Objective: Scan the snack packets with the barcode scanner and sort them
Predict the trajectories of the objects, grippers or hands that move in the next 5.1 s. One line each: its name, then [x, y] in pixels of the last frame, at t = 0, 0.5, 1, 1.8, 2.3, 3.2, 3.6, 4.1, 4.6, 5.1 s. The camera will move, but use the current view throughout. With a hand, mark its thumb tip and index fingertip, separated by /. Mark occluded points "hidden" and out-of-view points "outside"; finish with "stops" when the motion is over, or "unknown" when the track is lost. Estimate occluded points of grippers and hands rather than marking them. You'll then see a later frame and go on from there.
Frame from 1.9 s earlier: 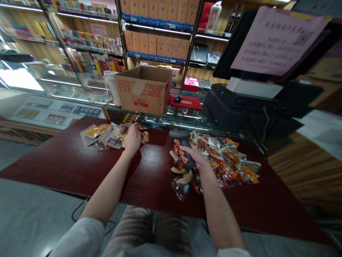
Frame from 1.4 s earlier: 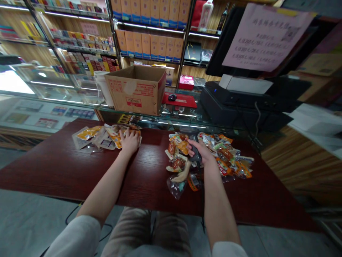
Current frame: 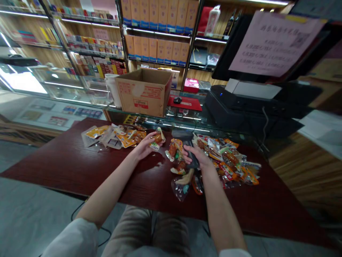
black handheld barcode scanner: [188, 145] [184, 146] [187, 146] [184, 146] [177, 149] [203, 150] [208, 154] [208, 155] [194, 149] [185, 145]
green-edged meat snack packet: [158, 139] [156, 142] [155, 151] [154, 150] [148, 148] [141, 136] [137, 136] stops
brown drumstick snack packet: [173, 150] [173, 150] [173, 150] [173, 150] [173, 150] [173, 150] [173, 150] [173, 144] [165, 141] [160, 140]
left hand: [156, 141]/[157, 134] [157, 139]/[159, 138] [159, 145]/[157, 141] [157, 139]/[155, 141] [155, 141]/[155, 141] [139, 131]/[139, 127] [156, 142]/[154, 140] [173, 148]/[172, 142] [165, 136]/[164, 136] [160, 133]/[158, 135]
right hand: [184, 147]/[186, 149] [180, 148]/[183, 149] [182, 148]/[186, 150] [181, 149]/[184, 152] [173, 153]/[174, 154] [193, 145]/[195, 145] [202, 147]/[203, 149] [203, 149]/[202, 149] [190, 151]/[192, 152] [180, 147]/[183, 149]

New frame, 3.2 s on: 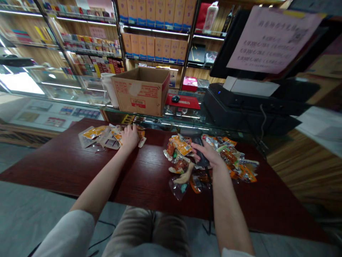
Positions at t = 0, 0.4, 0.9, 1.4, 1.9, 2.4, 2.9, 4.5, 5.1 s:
black handheld barcode scanner: [200, 148] [205, 152] [205, 153] [191, 148] [182, 144] [182, 146] [181, 147] [193, 147] [208, 150]
brown drumstick snack packet: [170, 148] [170, 148] [170, 143] [162, 141] [157, 139] [156, 142] [157, 143] [136, 135] [134, 134]
left hand: [136, 131]/[136, 127] [153, 141]/[152, 139] [170, 147]/[170, 141] [162, 136]/[161, 136] [157, 132]/[156, 134] [156, 135]/[157, 136] [160, 137]/[160, 138] [153, 137]/[154, 135] [177, 143]/[171, 144]
right hand: [190, 144]/[192, 144] [199, 146]/[200, 147] [200, 147]/[199, 148] [187, 150]/[189, 151] [178, 146]/[180, 148] [178, 148]/[178, 149] [178, 149]/[175, 148] [187, 145]/[190, 148] [203, 142]/[201, 142]

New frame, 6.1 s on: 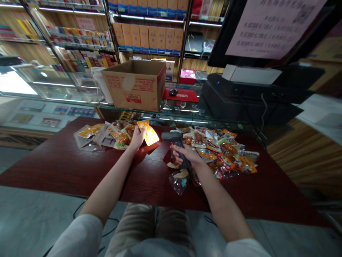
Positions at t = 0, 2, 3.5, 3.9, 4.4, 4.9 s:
black handheld barcode scanner: [178, 144] [211, 146] [189, 144] [190, 145] [196, 142] [213, 143]
flat orange snack packet: [149, 133] [136, 131] [136, 131] [136, 131] hidden hidden
clear chicken foot packet with white top: hidden hidden [156, 141] [158, 140] [144, 122] [137, 129]
right hand: [172, 146]/[173, 149] [206, 148]/[205, 148] [184, 147]/[181, 145] [184, 148]/[183, 147] [191, 144]/[191, 144] [207, 139]/[208, 140]

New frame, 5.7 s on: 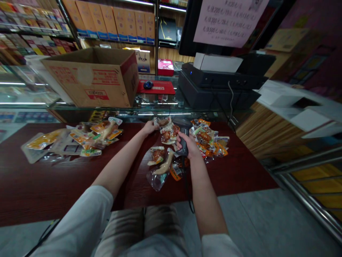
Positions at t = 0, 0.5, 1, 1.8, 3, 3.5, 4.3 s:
black handheld barcode scanner: [183, 136] [169, 138] [163, 140] [164, 140] [192, 131] [190, 137] [168, 149]
small clear brown meat packet: [162, 122] [139, 133] [130, 138] [131, 139] [113, 132] [131, 134] [131, 134]
cream-edged brown meat packet: [157, 155] [157, 155] [157, 155] [157, 155] [157, 155] [156, 155] [145, 139]
left hand: [160, 126]/[158, 124] [139, 129]/[138, 127] [136, 137]/[137, 129] [137, 134]/[140, 133] [115, 124]/[115, 117] [161, 154]/[155, 145] [140, 133]/[140, 132]
right hand: [177, 132]/[178, 133] [163, 141]/[163, 140] [158, 145]/[157, 143] [158, 145]/[158, 143] [184, 133]/[186, 132] [185, 136]/[185, 136] [165, 154]/[164, 154]

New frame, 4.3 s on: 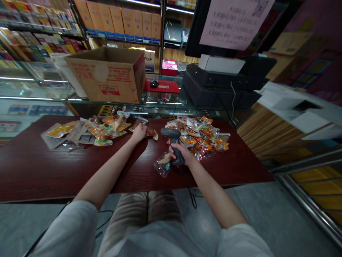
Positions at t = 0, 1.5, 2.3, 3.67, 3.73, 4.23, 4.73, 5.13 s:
black handheld barcode scanner: [174, 141] [166, 134] [180, 129] [174, 133] [173, 133] [171, 136] [173, 134] [186, 129]
cream-edged brown meat packet: [151, 133] [141, 124] [138, 122] [134, 124] [134, 124] hidden hidden hidden
long clear chicken foot packet: [164, 162] [164, 162] [164, 162] [143, 142] [142, 143] [142, 142] [141, 141] [131, 121]
left hand: [147, 127]/[146, 127] [135, 119]/[143, 118] [140, 131]/[137, 119] [152, 133]/[150, 131] [151, 133]/[150, 131] unknown
right hand: [172, 145]/[170, 145] [164, 137]/[165, 140] [176, 129]/[177, 131] [171, 135]/[171, 136] [171, 136]/[170, 136] [168, 138]/[166, 138] [170, 136]/[169, 135] [182, 130]/[181, 130]

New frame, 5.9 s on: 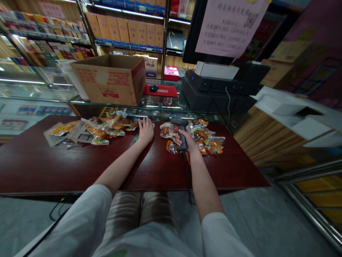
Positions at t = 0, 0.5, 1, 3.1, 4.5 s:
black handheld barcode scanner: [182, 131] [180, 131] [180, 131] [193, 135] [166, 137]
clear braised meat packet: [167, 131] [167, 131] hidden [129, 127] [129, 127]
small red and white snack packet: hidden hidden hidden [176, 127] [144, 133]
left hand: [153, 128]/[153, 120] [160, 127]/[159, 125] unknown
right hand: [178, 130]/[178, 130] [177, 130]/[177, 131] [176, 132]/[175, 131] [188, 128]/[188, 130] [164, 140]/[163, 140]

